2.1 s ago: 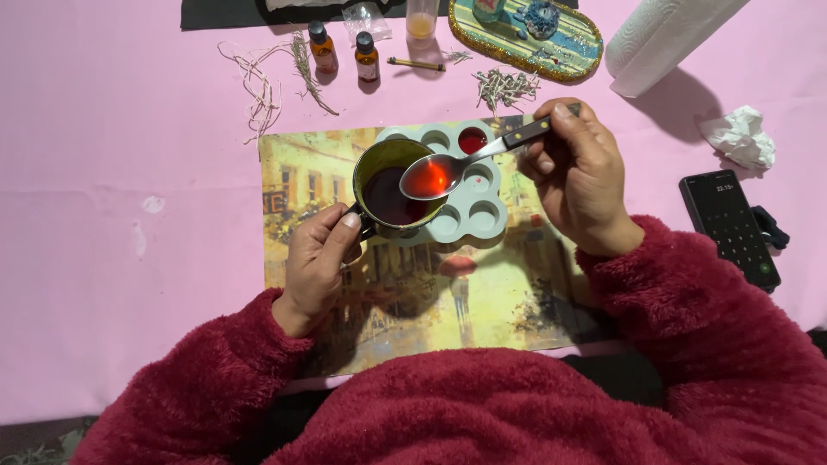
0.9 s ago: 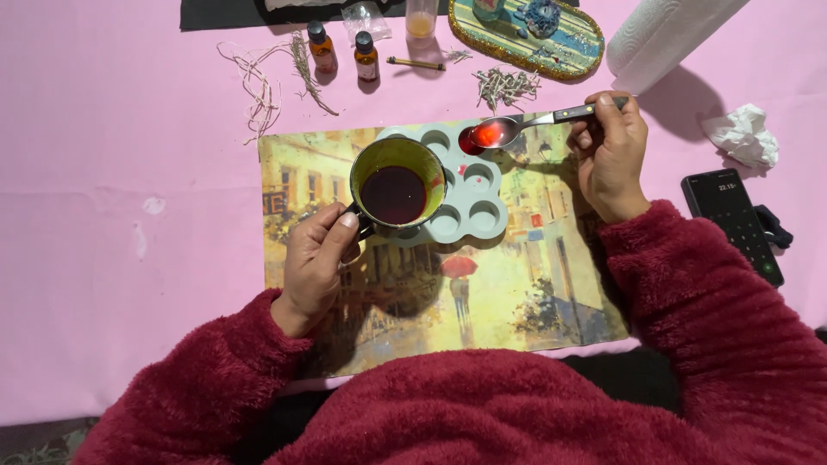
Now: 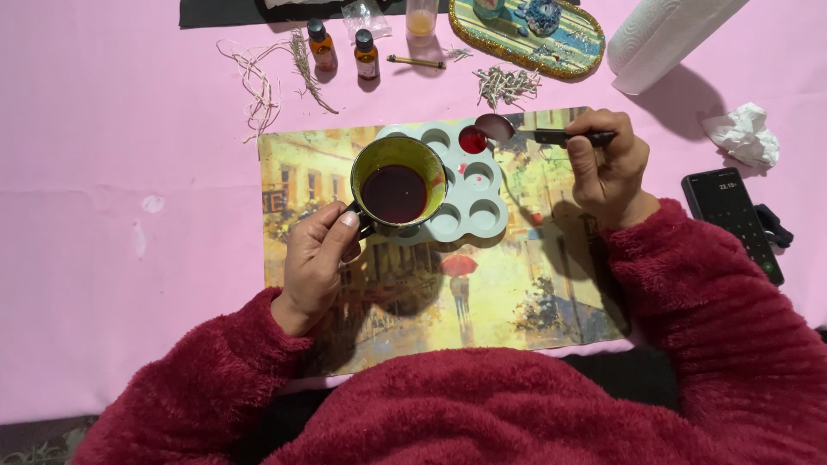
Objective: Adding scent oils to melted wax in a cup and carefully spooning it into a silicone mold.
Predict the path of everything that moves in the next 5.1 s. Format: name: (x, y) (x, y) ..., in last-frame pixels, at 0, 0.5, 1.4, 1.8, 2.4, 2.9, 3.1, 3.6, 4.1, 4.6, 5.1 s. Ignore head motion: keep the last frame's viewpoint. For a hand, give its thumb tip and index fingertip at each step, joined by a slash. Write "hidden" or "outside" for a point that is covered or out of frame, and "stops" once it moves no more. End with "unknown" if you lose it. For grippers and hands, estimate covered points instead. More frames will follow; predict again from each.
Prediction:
metal spoon with dark handle: (540, 134) (550, 108) (458, 170) (471, 159) (510, 148) (541, 135) (547, 127) (555, 117) (553, 118) (552, 114) (546, 111)
right hand: (573, 136)/(570, 130) (626, 86)/(615, 91) (514, 124)/(500, 126) (540, 111)/(523, 117) (584, 105)/(566, 110) (613, 101)/(596, 107) (618, 101)/(604, 106) (616, 96)/(607, 102) (611, 93)/(603, 100) (608, 95)/(603, 98) (613, 92)/(602, 91)

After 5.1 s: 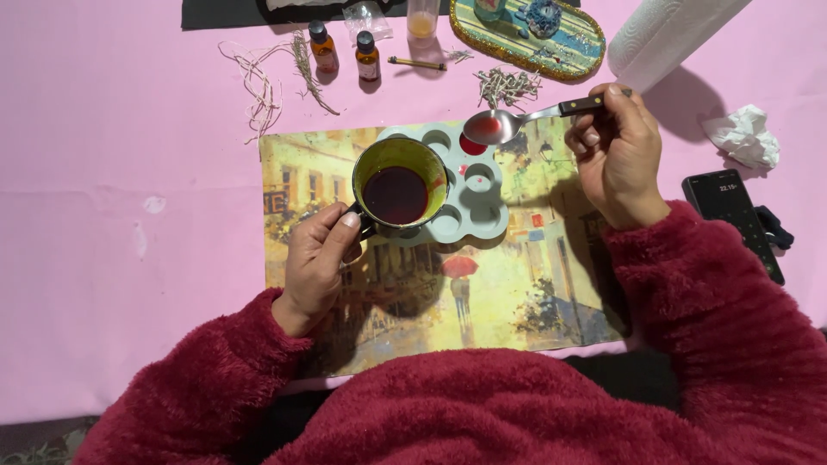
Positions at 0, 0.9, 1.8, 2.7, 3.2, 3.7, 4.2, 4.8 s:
metal spoon with dark handle: (545, 111) (457, 175) (488, 146) (512, 117) (505, 122) (530, 113) (471, 156) (456, 168)
right hand: (613, 92)/(601, 92) (499, 139)/(485, 140) (559, 98)/(542, 105) (569, 93)/(564, 96) (547, 103)/(544, 102) (599, 87)/(582, 92) (527, 125)/(510, 127) (520, 117)/(502, 124)

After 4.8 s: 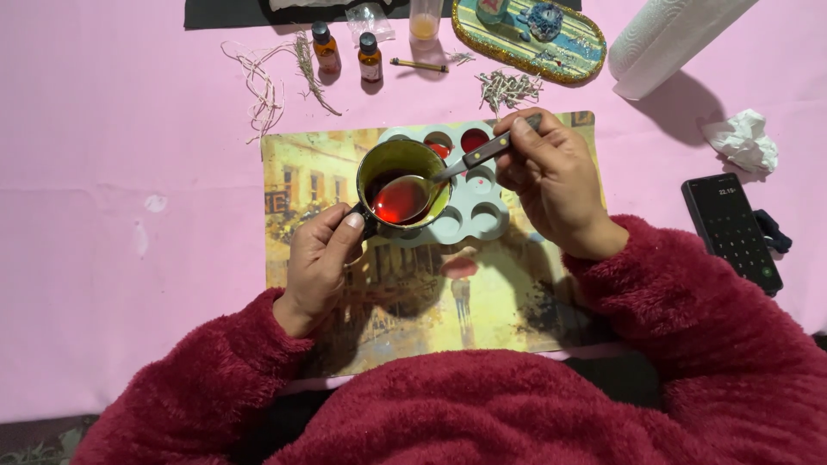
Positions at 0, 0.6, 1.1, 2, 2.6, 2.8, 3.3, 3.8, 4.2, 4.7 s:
metal spoon with dark handle: (457, 168) (492, 149) (524, 133) (510, 115) (519, 121) (540, 109) (460, 169) (460, 166) (476, 153) (513, 125)
right hand: (522, 117)/(504, 124) (566, 95)/(544, 108) (601, 89)/(578, 100) (560, 89)/(552, 92) (573, 96)/(558, 98) (628, 77)/(601, 87) (498, 139)/(484, 137) (521, 116)/(503, 126) (545, 104)/(526, 114) (589, 88)/(573, 93)

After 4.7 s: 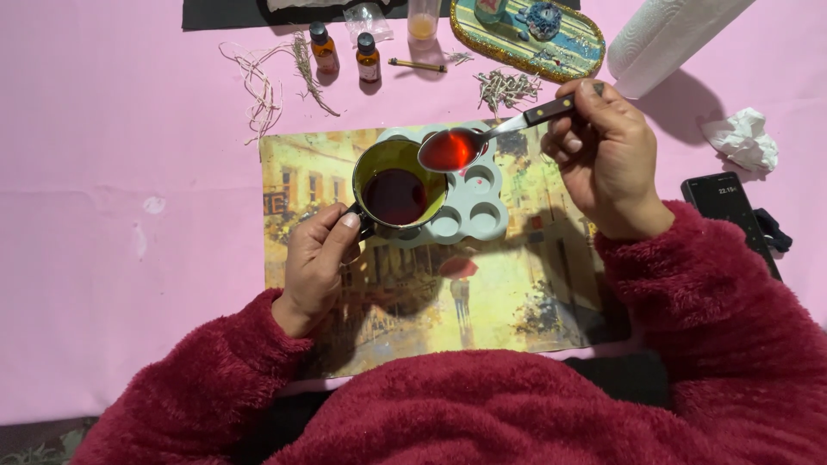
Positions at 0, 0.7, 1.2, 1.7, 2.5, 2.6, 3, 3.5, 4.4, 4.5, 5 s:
metal spoon with dark handle: (512, 124) (512, 119) (513, 115) (518, 119) (457, 172) (454, 173) (465, 163) (495, 146) (518, 119) stops
right hand: (587, 87)/(571, 92) (570, 92)/(560, 97) (562, 92)/(555, 94) (570, 91)/(555, 95) (490, 142)/(477, 141) (493, 140)/(476, 141) (527, 112)/(509, 125) (565, 95)/(546, 106) (582, 90)/(570, 95) (574, 92)/(566, 95) (555, 97)/(548, 98)

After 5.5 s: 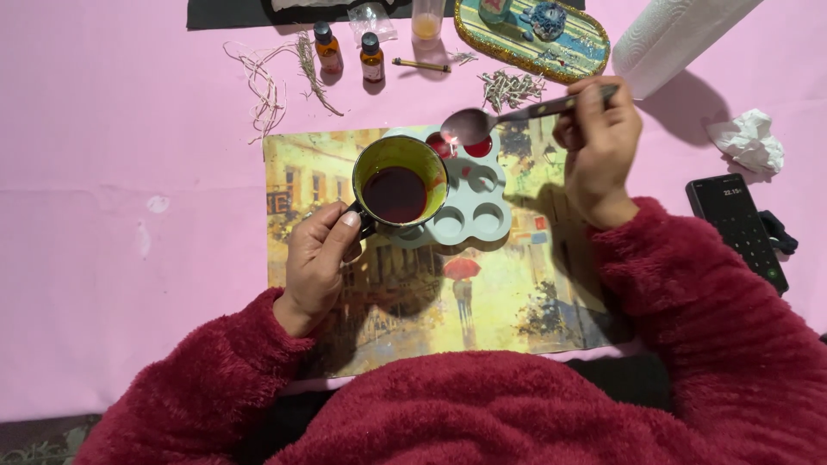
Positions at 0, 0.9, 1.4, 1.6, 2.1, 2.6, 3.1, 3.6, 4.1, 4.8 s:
metal spoon with dark handle: (527, 112) (456, 171) (466, 158) (475, 152) (516, 129) (522, 118) (512, 118) (522, 119) (481, 153) (463, 167)
right hand: (592, 80)/(574, 88) (489, 133)/(476, 137) (530, 105)/(513, 117) (543, 98)/(523, 109) (591, 88)/(574, 95) (585, 89)/(574, 94) (563, 94)/(557, 97) (575, 90)/(561, 96) (542, 114)/(523, 118) (524, 114)/(505, 126)

